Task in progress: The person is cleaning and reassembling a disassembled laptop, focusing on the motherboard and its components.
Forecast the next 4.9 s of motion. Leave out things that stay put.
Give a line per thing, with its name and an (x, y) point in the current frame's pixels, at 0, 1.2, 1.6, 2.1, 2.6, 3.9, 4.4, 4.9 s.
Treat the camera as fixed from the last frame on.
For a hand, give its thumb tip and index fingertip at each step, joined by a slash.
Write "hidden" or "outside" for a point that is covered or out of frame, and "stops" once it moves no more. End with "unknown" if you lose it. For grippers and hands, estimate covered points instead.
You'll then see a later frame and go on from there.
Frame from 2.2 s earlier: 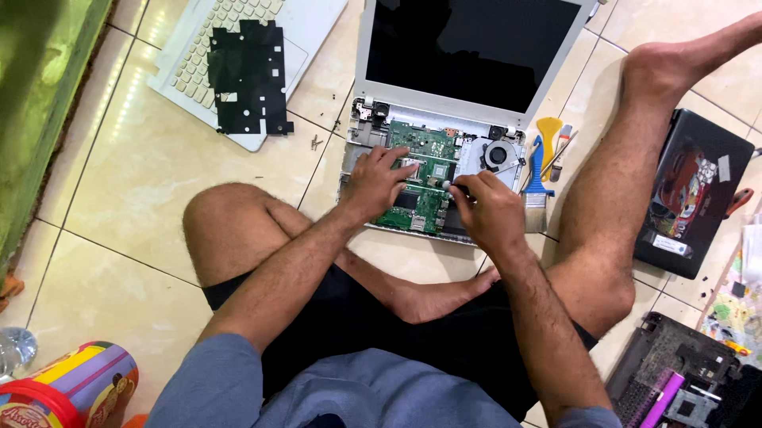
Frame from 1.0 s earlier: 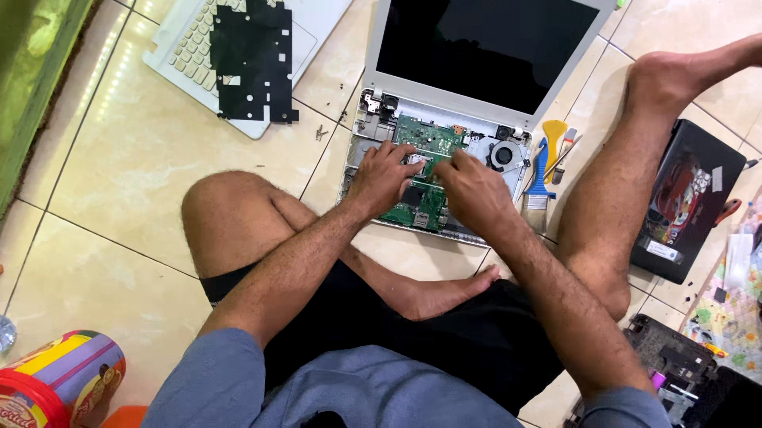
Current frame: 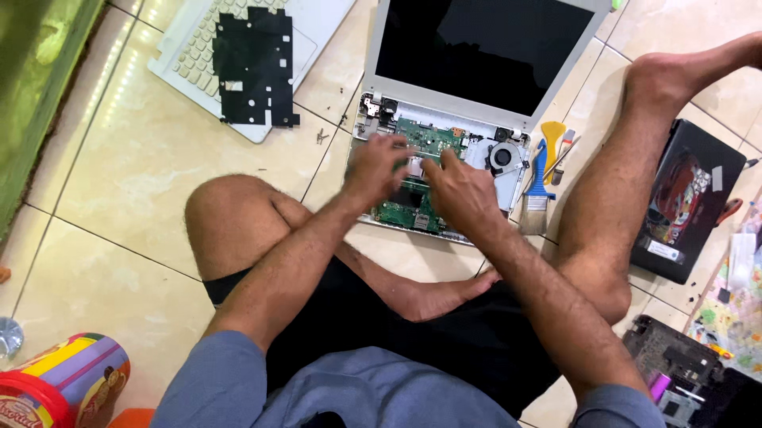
black and silver screwdriver: hidden hidden hidden (488, 211) (471, 186) (428, 169) (406, 170) (402, 171)
left hand: (407, 170)/(417, 155) (340, 82)/(335, 85) (345, 111)/(355, 120) (410, 174)/(408, 173) (412, 182)/(410, 177) (388, 177)/(404, 172) (388, 173)/(401, 170) (387, 175)/(398, 176)
right hand: (431, 174)/(429, 171) (440, 174)/(428, 168) (440, 180)/(428, 172) (467, 214)/(480, 202) (464, 183)/(484, 178) (417, 172)/(426, 163) (402, 173)/(406, 170) (401, 173)/(401, 163)

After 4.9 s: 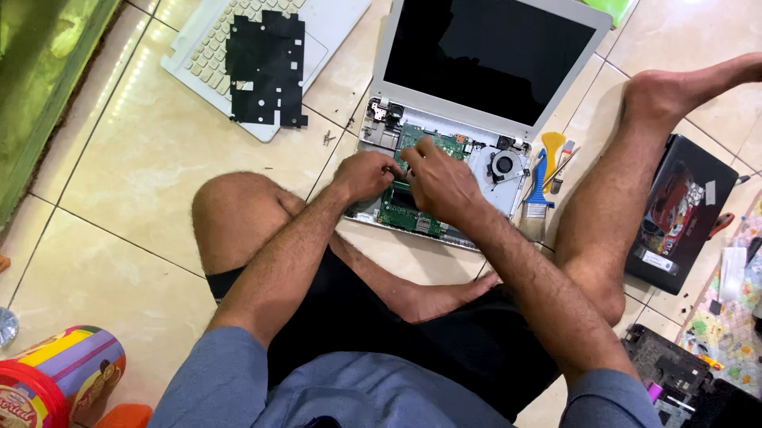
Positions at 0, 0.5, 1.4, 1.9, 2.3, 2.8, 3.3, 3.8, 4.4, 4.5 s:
black and silver screwdriver: (406, 171) hidden hidden hidden hidden hidden hidden (472, 184) (465, 194) (466, 196)
left hand: (390, 175)/(401, 177) (391, 175)/(401, 177) (354, 98)/(357, 95) (355, 91)/(352, 93) (368, 85)/(368, 93) (373, 151)/(374, 161) (393, 156)/(391, 164) (402, 154)/(401, 159) (420, 175)/(417, 172) (421, 174)/(417, 172)
right hand: (406, 173)/(406, 163) (407, 172)/(392, 152) (408, 174)/(392, 153) (412, 172)/(390, 151) (414, 171)/(406, 158) (407, 171)/(401, 156) (420, 186)/(408, 173) (476, 185)/(482, 177) (461, 191)/(466, 185) (463, 192)/(469, 187)

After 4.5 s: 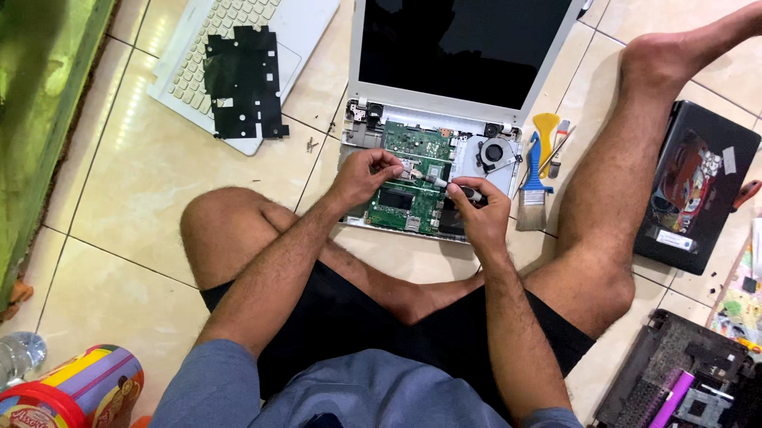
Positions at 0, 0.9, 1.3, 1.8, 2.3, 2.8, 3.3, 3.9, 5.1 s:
black and silver screwdriver: (452, 188) (433, 156) (401, 147) (392, 146) hidden hidden hidden hidden (471, 152)
left hand: (405, 170)/(402, 168) (376, 151)/(397, 140) (372, 162)/(398, 143) (372, 162)/(398, 145) (369, 155)/(393, 142) (375, 157)/(386, 146) (375, 157)/(388, 147) (376, 160)/(386, 147) (385, 169)/(383, 145)
right hand: (449, 185)/(455, 179) (426, 154)/(432, 150) (403, 151)/(407, 148) (393, 150)/(402, 151) (390, 150)/(392, 149) (389, 147)/(387, 143) (396, 153)/(386, 142) (394, 155)/(382, 138) (458, 155)/(475, 152)

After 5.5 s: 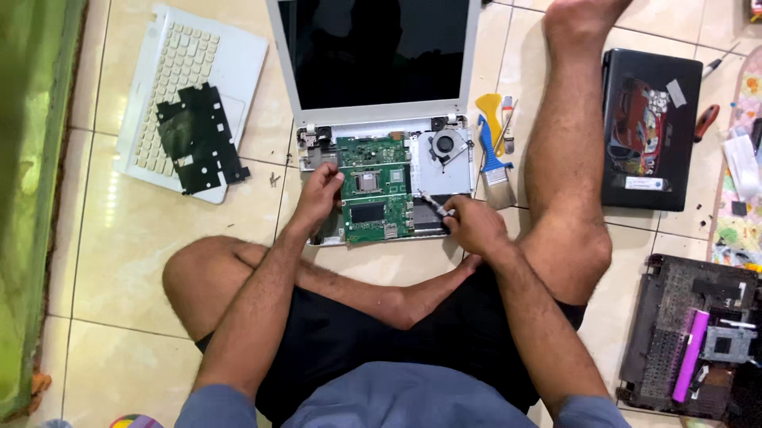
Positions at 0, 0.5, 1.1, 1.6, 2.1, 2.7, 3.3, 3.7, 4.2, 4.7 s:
green laptop motherboard: (376, 187) (339, 176) (369, 195) (389, 221) (370, 215) (375, 200) (350, 190) (340, 185) (357, 200) (357, 202)
blue-handled paintbrush: (492, 163) (477, 160) (450, 144) (418, 195) (444, 161) (372, 250) (383, 263) (437, 209) (430, 194) (428, 201)
left hand: (338, 173)/(342, 174) (288, 161)/(303, 161) (340, 173)/(347, 169) (364, 197)/(376, 185) (336, 192)/(347, 187) (326, 187)/(350, 203) (304, 172)/(321, 179) (304, 170)/(309, 168) (324, 174)/(329, 174) (315, 183)/(323, 187)
right hand: (448, 220)/(447, 209) (472, 177)/(484, 149) (415, 160)/(452, 127) (391, 209)/(393, 200) (430, 159)/(423, 148) (356, 244)/(346, 236) (351, 269)/(344, 263) (410, 198)/(399, 193) (400, 170)/(394, 169) (393, 205)/(389, 199)

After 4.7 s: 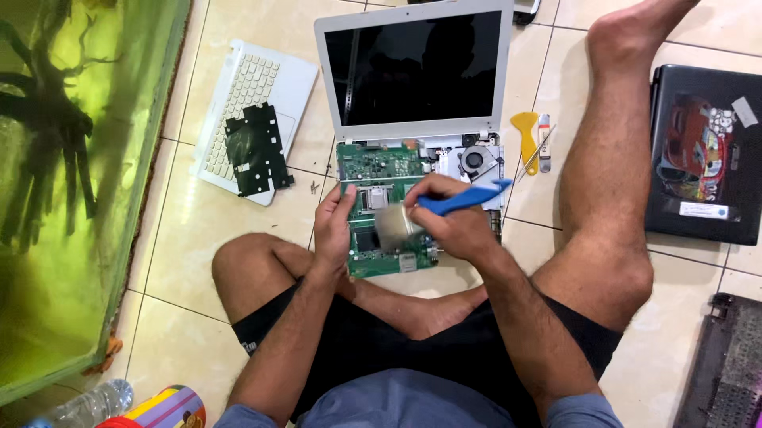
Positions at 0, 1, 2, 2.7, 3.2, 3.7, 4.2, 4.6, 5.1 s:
green laptop motherboard: (385, 209) (386, 203) (384, 202) (361, 199) (382, 227) (356, 214) (373, 215) (305, 186) (308, 174)
blue-handled paintbrush: (441, 207) (404, 237) (487, 165) (450, 205) (526, 160) (425, 218) (452, 184) (536, 140) (525, 161)
left hand: (347, 190)/(354, 193) (348, 174)/(356, 194) (341, 180)/(349, 199) (315, 180)/(324, 187) (352, 197)/(361, 203) (368, 190)/(419, 195) (367, 211)/(404, 242) (390, 222)/(427, 243) (359, 207)/(388, 215)
right hand: (409, 210)/(406, 204) (390, 232)/(377, 227) (456, 147)/(458, 136) (416, 215)/(419, 200) (483, 140)/(500, 133) (380, 210)/(381, 203) (415, 166)/(418, 158) (514, 147)/(547, 128) (518, 178)/(534, 159)

